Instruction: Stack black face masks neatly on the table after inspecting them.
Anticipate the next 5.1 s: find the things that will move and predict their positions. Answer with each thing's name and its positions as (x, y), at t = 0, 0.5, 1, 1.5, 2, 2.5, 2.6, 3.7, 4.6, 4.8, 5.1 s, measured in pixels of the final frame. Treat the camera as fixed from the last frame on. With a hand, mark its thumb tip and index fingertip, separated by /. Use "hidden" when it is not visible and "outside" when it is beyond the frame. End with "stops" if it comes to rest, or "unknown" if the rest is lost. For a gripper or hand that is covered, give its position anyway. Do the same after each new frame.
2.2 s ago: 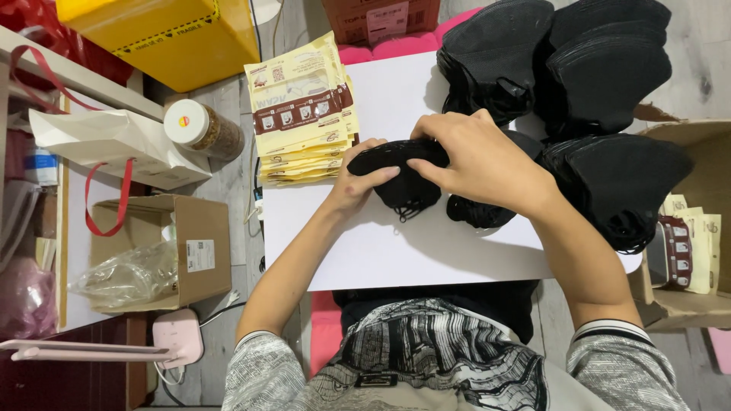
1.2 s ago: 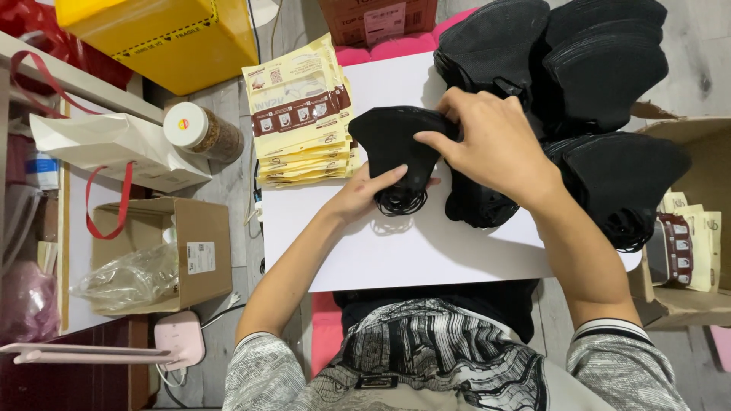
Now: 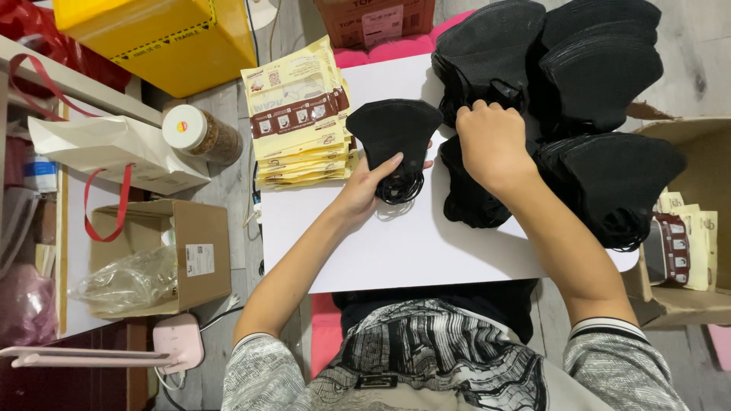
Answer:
stack of black face masks: (395, 139) (396, 139) (396, 140) (394, 138) (387, 134) (392, 137) (393, 137) (380, 133) (387, 133) (394, 144) (401, 154)
black face mask: hidden hidden hidden hidden (475, 175) (478, 179) (478, 178) (417, 181) (399, 178) (400, 170) (404, 162)
left hand: (407, 150)/(419, 144) (413, 152)/(414, 142) (410, 151)/(411, 143) (412, 147)/(415, 138) (401, 143)/(408, 136) (407, 147)/(411, 139) (413, 147)/(412, 137) (394, 171)/(398, 155) (402, 182)/(413, 166) (405, 185)/(418, 169) (412, 186)/(427, 171)
right hand: (483, 144)/(471, 122) (481, 146)/(470, 126) (481, 147)/(469, 124) (492, 137)/(478, 139) (491, 148)/(486, 141) (477, 158)/(463, 149) (474, 157)/(454, 143) (399, 145)/(410, 138) (424, 157)/(418, 151) (424, 148)/(426, 144) (430, 139)/(437, 132)

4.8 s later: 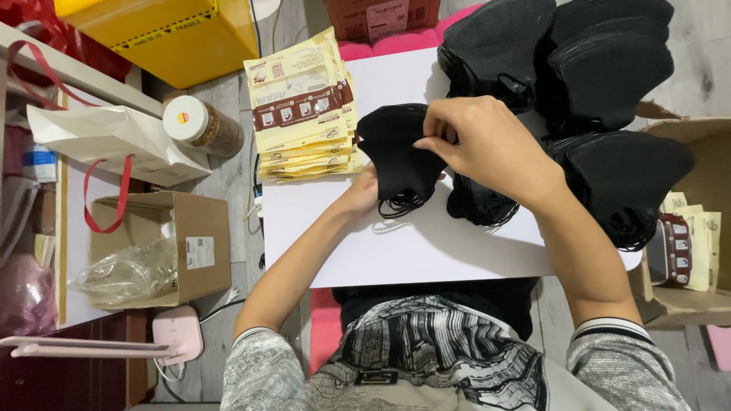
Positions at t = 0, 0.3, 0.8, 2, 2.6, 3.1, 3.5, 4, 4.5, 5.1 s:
stack of black face masks: (397, 139) (404, 149) (406, 152) (406, 148) (405, 147) (407, 149) stops
left hand: (408, 181)/(421, 165) (415, 182)/(431, 167) (413, 177)/(432, 152) (405, 162)/(422, 153) (405, 157)/(427, 153) (418, 179)/(429, 158) (419, 175)/(432, 158) (421, 172)/(431, 160) (431, 181)/(440, 161) (423, 179)/(434, 156)
right hand: (428, 144)/(430, 139) (434, 135)/(441, 127) (425, 131)/(453, 120) (427, 119)/(444, 112) (426, 130)/(438, 110) (431, 131)/(442, 112) (435, 130)/(451, 117) (452, 140)/(458, 122) (454, 137)/(459, 118) (456, 136)/(461, 118)

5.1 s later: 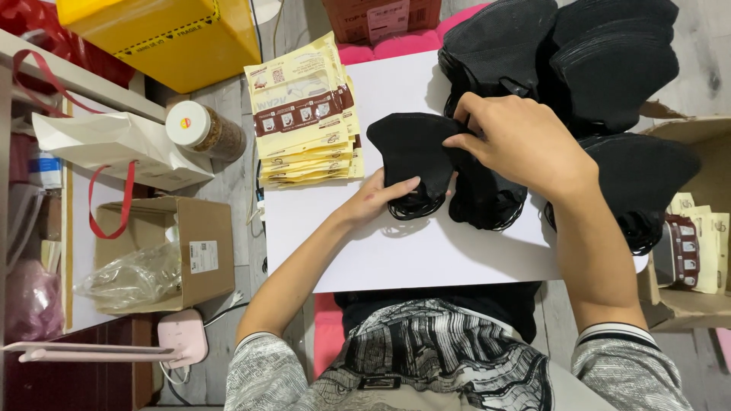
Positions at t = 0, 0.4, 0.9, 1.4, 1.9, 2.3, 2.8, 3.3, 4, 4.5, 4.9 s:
stack of black face masks: (413, 154) (412, 154) (411, 150) (409, 143) (404, 140) (398, 137) stops
left hand: (425, 184)/(435, 161) (424, 179)/(435, 162) (427, 176)/(438, 159) (427, 164)/(435, 150) (420, 154)/(427, 145) (415, 154)/(422, 145) stops
right hand: (458, 141)/(462, 123) (456, 137)/(462, 121) (453, 134)/(461, 119) (478, 118)/(478, 117) (489, 138)/(485, 131) (490, 143)/(485, 126) (491, 141)/(481, 127) (495, 134)/(482, 121) (496, 133)/(490, 133) (498, 129)/(492, 130) (497, 131)/(486, 132)

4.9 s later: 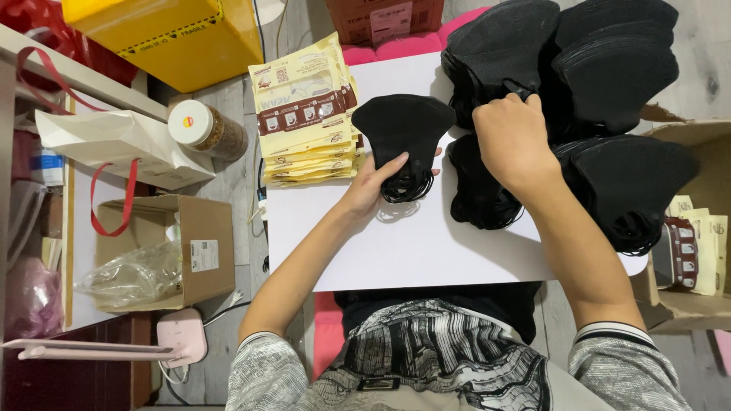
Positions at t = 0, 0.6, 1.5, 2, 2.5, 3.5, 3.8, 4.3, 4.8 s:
stack of black face masks: (402, 136) (399, 133) (401, 134) (403, 136) (400, 134) (405, 136) (401, 135) (410, 153) (412, 154)
black face mask: (477, 179) (484, 181) (494, 172) (487, 158) (458, 157) (426, 202) (418, 182) (413, 162) hidden
left hand: (419, 149)/(425, 142) (414, 148)/(419, 138) (407, 154)/(424, 139) (409, 156)/(428, 142) (410, 159)/(418, 148) (412, 164)/(417, 166) (412, 171)/(419, 160) (408, 182)/(416, 173) (414, 183)/(428, 174)
right hand: (499, 132)/(488, 133) (485, 155)/(480, 141) (480, 138)/(478, 137) (480, 114)/(503, 117) (462, 117)/(484, 125) (429, 189)/(443, 176) (428, 164)/(446, 156) (430, 139)/(452, 131) (430, 131)/(459, 122)

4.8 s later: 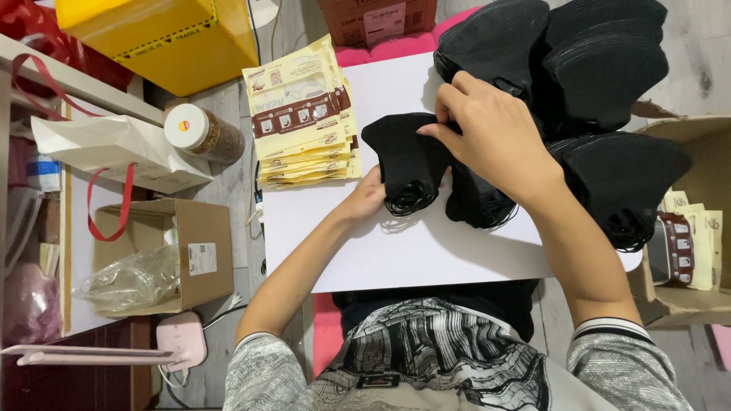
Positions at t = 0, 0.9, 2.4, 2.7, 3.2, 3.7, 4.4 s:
left hand: (408, 183)/(422, 173) (393, 166)/(412, 158) (422, 173)/(429, 161) (425, 177)/(433, 168) (421, 191)/(425, 166) (421, 194)/(430, 164) (426, 187)/(438, 165)
right hand: (422, 131)/(451, 121) (426, 129)/(432, 116) (432, 138)/(434, 121) (440, 148)/(446, 124) (443, 147)/(457, 130) stops

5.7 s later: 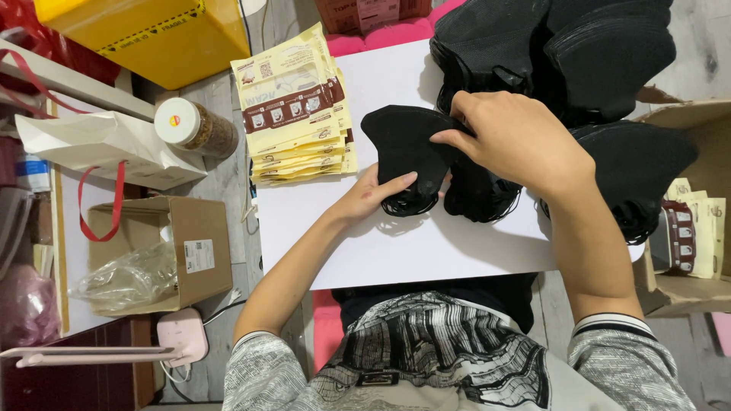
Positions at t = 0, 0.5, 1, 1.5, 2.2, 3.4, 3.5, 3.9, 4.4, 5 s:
stack of black face masks: (409, 150) (408, 149) (409, 149) (411, 150) (408, 147) (399, 134) stops
left hand: (422, 183)/(434, 160) (422, 179)/(435, 160) (422, 180)/(433, 162) (427, 182)/(438, 168) (422, 175)/(435, 161) (415, 150)/(420, 146) stops
right hand: (442, 134)/(459, 123) (442, 134)/(458, 123) (446, 133)/(457, 120) (451, 134)/(460, 120) (453, 136)/(460, 121) (477, 148)/(472, 118) (477, 148)/(470, 120) (480, 138)/(469, 119) (481, 134)/(467, 112) (481, 133)/(464, 101)

